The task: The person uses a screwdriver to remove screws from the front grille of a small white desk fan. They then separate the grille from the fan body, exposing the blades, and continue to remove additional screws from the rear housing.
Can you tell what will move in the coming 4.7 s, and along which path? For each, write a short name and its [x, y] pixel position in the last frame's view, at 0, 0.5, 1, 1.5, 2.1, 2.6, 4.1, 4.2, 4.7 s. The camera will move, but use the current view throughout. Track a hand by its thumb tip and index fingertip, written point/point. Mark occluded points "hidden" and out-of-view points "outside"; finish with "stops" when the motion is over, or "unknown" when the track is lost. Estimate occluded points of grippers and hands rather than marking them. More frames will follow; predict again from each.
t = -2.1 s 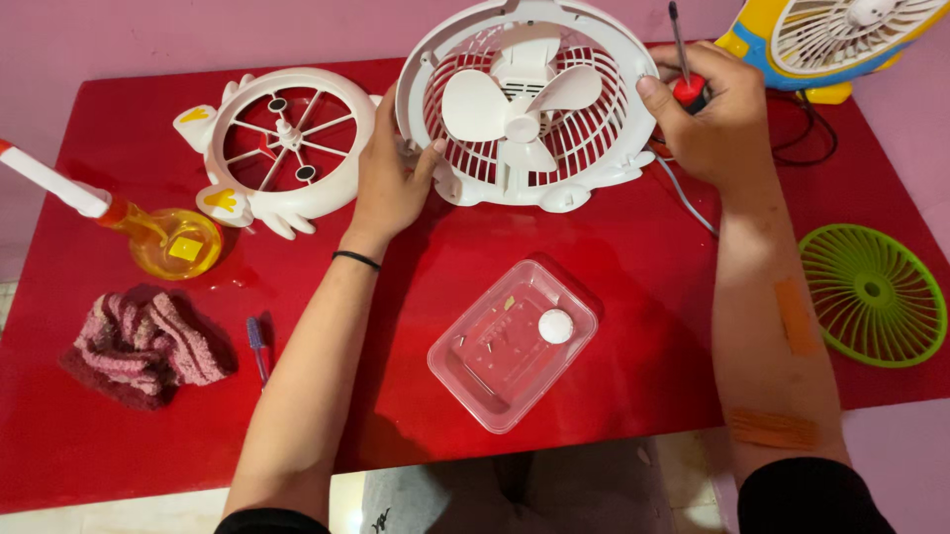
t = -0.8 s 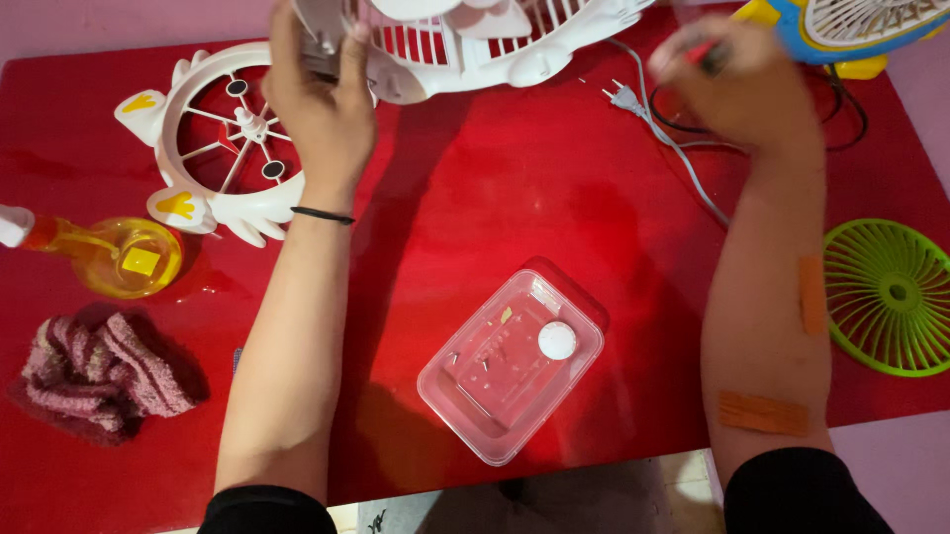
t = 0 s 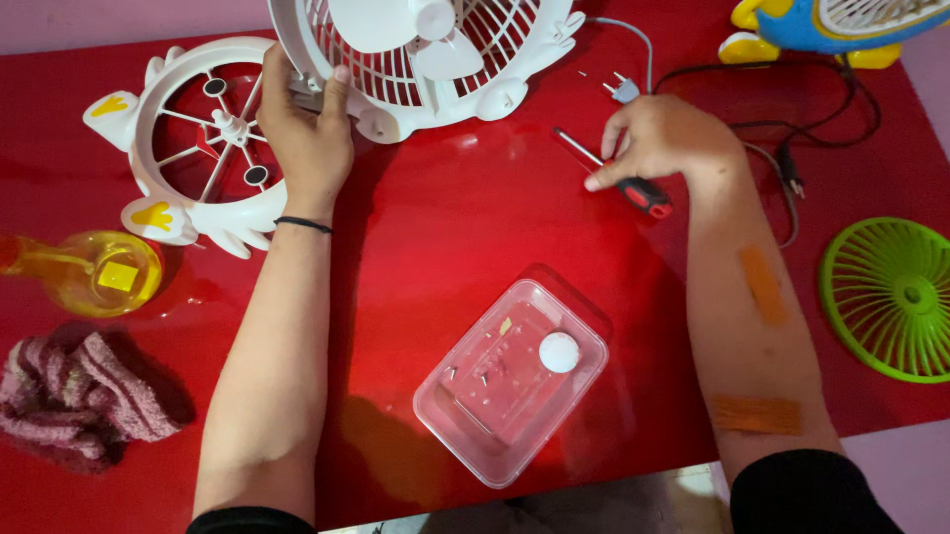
white desk fan body with blades: [423, 37] [420, 37] [420, 35] [423, 45] [445, 39] [465, 46] [524, 110] [520, 117] [533, 104]
red and black screwdriver: [626, 182] [608, 197] [608, 197] [608, 197] [602, 181] [630, 171] [653, 174] [655, 174] [697, 158]
left hand: [345, 65]/[311, 40] [342, 71]/[300, 39] [342, 72]/[300, 42] [347, 75]/[285, 39] [318, 45]/[315, 49] [337, 57]/[337, 77] [414, 170]/[360, 130] [398, 183]/[342, 134] [260, 354]/[199, 325]
right hand: [599, 178]/[617, 149] [588, 82]/[592, 71] [600, 84]/[600, 76] [575, 164]/[582, 146] [581, 195]/[585, 179] [634, 198]/[630, 174] [636, 202]/[647, 189] [639, 200]/[651, 189] [656, 170]/[656, 172]

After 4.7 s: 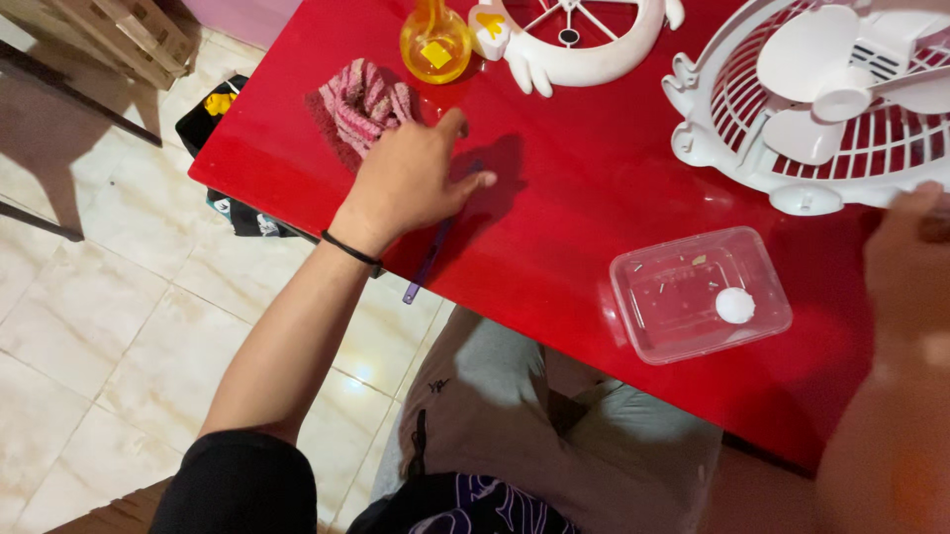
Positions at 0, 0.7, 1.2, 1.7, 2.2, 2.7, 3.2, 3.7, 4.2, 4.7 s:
white desk fan body with blades: [839, 96] [839, 96] [839, 96] [839, 96] [861, 51] [825, 76] [818, 66] [828, 71] [815, 67] [808, 76]
red and black screwdriver: [935, 227] [892, 238] stops
purple toothbrush: [433, 249] [484, 222] [634, 162] outside outside outside outside outside outside outside
left hand: [492, 179]/[461, 129] [490, 173]/[463, 159] [590, 137]/[571, 113] [842, 24]/outside outside outside outside outside outside outside
right hand: [898, 214]/[891, 217] [485, 268]/[517, 257] [664, 199]/[658, 173] [927, 191]/outside [935, 189]/outside outside outside outside outside outside

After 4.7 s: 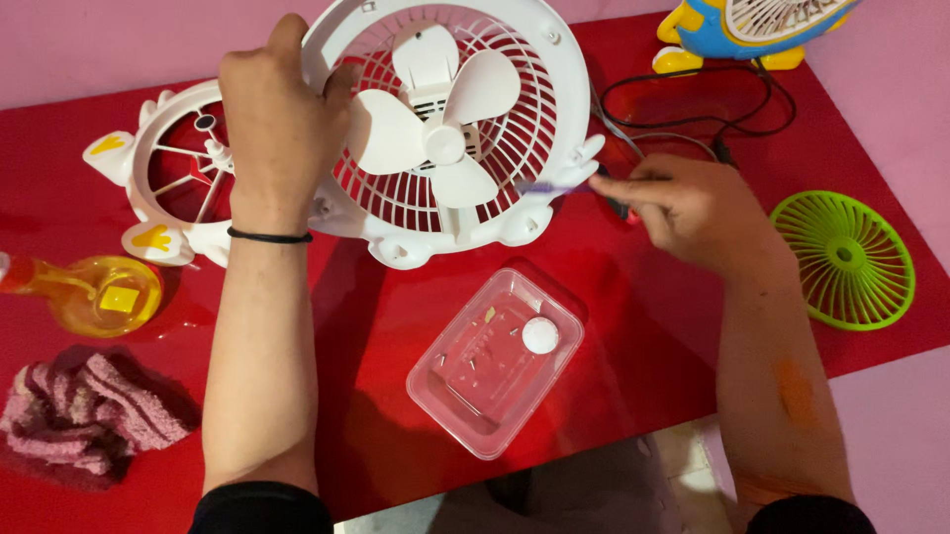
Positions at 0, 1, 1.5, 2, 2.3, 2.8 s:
purple toothbrush: [582, 184] [625, 151] [593, 172] [635, 126] [637, 147] [647, 145]
right hand: [644, 184]/[603, 171] [679, 160]/[634, 152] [661, 167]/[610, 164] [667, 134]/[629, 128] [685, 156]/[645, 153] [709, 153]/[681, 150]

